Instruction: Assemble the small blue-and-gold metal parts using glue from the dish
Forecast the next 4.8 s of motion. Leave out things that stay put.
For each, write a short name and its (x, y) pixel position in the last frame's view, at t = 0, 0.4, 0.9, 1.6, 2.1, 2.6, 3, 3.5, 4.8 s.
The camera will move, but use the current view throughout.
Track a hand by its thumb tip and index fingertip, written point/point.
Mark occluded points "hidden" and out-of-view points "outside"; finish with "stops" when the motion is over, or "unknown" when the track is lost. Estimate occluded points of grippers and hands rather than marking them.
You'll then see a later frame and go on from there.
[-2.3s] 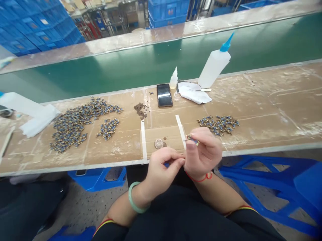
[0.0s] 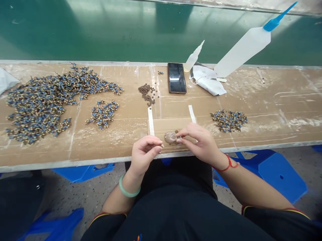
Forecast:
blue-and-gold metal part: (179, 137) (179, 137) (193, 137) (210, 156) (206, 159) (206, 160) (203, 158) (229, 157) hidden
tiny brown disc: (162, 145) (163, 145) (176, 145) (195, 153) hidden hidden hidden hidden hidden
left hand: (163, 148)/(162, 145) (164, 147)/(162, 145) (177, 147)/(176, 145) (190, 157)/(194, 153) (196, 162)/(196, 160) (193, 161)/(193, 164) (192, 157)/(193, 159) (188, 162)/(199, 148) (108, 127)/(108, 125)
right hand: (177, 138)/(176, 140) (177, 137)/(177, 139) (191, 136)/(187, 137) (217, 159)/(197, 153) (217, 164)/(203, 158) (218, 168)/(209, 162) (215, 162)/(204, 158) (231, 161)/(222, 155) (205, 126)/(205, 123)

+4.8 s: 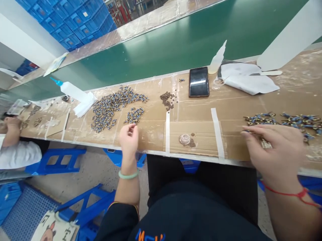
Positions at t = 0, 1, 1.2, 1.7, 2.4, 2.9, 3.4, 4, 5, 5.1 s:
blue-and-gold metal part: hidden (154, 130) (183, 143) (195, 150) (201, 151) (205, 145) (220, 144) (217, 136) (225, 124) (224, 124)
left hand: (137, 126)/(137, 124) (156, 131)/(151, 127) (186, 146)/(179, 135) (196, 153)/(192, 142) (200, 152)/(203, 150) (187, 136)/(192, 135) (164, 111)/(166, 114) (179, 114)/(171, 117) (210, 154)/(219, 161) (209, 155)/(219, 162)
right hand: (241, 133)/(243, 129) (198, 146)/(192, 140) (188, 154)/(186, 142) (198, 161)/(195, 149) (203, 150)/(199, 149) (206, 147)/(203, 147) (220, 145)/(217, 144) (214, 134)/(214, 134) (224, 127)/(226, 127) (224, 127)/(225, 127)

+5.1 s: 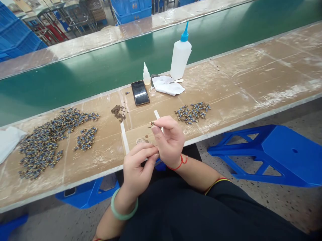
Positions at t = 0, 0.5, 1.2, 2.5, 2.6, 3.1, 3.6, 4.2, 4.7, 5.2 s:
blue-and-gold metal part: (152, 125) (148, 125) (148, 140) (148, 141) (149, 140) (145, 145) (142, 165) (144, 165) (144, 164) (149, 154)
tiny brown disc: hidden (152, 152) (128, 152) (130, 151) (130, 151) (137, 153) (143, 160) hidden hidden hidden
left hand: (156, 151)/(163, 153) (150, 155)/(151, 153) (127, 154)/(127, 151) (128, 153)/(132, 150) (128, 152)/(132, 150) (137, 155)/(137, 151) (141, 166)/(144, 160) (144, 167)/(144, 161) (145, 165)/(144, 163) (151, 167)/(142, 144)
right hand: (154, 126)/(152, 126) (150, 127)/(150, 125) (147, 138)/(148, 142) (148, 140)/(150, 143) (148, 140)/(150, 143) (144, 141)/(146, 144) (146, 169)/(140, 167) (145, 168)/(137, 167) (143, 168)/(138, 170) (150, 158)/(147, 162)

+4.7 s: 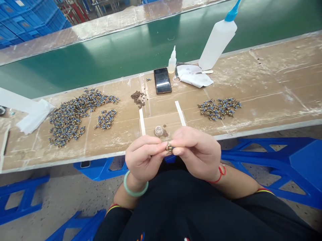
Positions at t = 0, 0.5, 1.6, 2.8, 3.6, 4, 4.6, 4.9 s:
blue-and-gold metal part: (171, 148) (178, 138) hidden hidden hidden hidden hidden hidden
blue-and-gold metal part: hidden hidden hidden hidden (181, 136) (183, 133) (187, 133) (196, 128)
left hand: (169, 150)/(169, 147) (177, 153)/(173, 128) (130, 130)/(128, 121) (170, 148)/(164, 154) (135, 109)/(137, 108) (138, 110)/(140, 111) (187, 146)/(181, 147) (192, 154)/(186, 150)
right hand: (173, 150)/(165, 152) (177, 143)/(176, 145) unknown

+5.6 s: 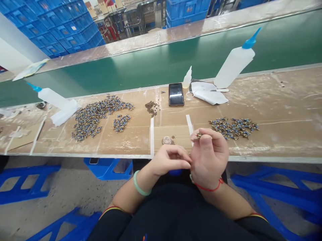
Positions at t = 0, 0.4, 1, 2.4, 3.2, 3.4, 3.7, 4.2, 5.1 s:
blue-and-gold metal part: (200, 136) (192, 137) (178, 140) (174, 142) (176, 144) (178, 151) (180, 155) (182, 156) (190, 158)
tiny brown disc: hidden (168, 151) (154, 150) (159, 155) (173, 147) (174, 151) hidden hidden hidden
left hand: (191, 165)/(185, 163) (168, 152)/(167, 156) (152, 149)/(156, 155) (156, 155)/(161, 158) (174, 150)/(174, 149) (175, 156)/(175, 154) (176, 159)/(175, 158) (178, 160)/(178, 159) (182, 158)/(187, 155)
right hand: (202, 133)/(196, 131) (193, 137)/(185, 134) (175, 139)/(173, 139) (175, 141)/(172, 142) (178, 143)/(175, 144) (179, 152)/(174, 149) (178, 157)/(172, 152) (180, 160)/(174, 153) (186, 164)/(186, 151)

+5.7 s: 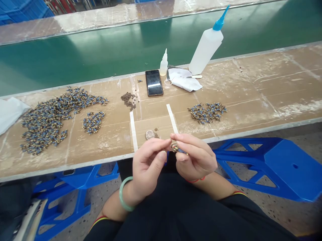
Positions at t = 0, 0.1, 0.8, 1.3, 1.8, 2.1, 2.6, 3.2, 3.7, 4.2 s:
blue-and-gold metal part: (178, 149) (179, 148) (187, 147) (181, 137) (190, 122) (191, 119) (189, 122) stops
blue-and-gold metal part: hidden hidden hidden hidden hidden hidden hidden (89, 130) (114, 134) (155, 145)
left hand: (165, 154)/(172, 143) (166, 155)/(173, 143) (170, 157)/(174, 140) (170, 149)/(172, 133) (131, 130)/(133, 125) (78, 134)/(82, 131) (89, 131)/(90, 129) (90, 132)/(92, 129) (114, 136)/(113, 134) (152, 141)/(152, 144)
right hand: (177, 156)/(176, 144) (177, 156)/(178, 144) (182, 150)/(176, 140) (178, 135)/(178, 153) unknown

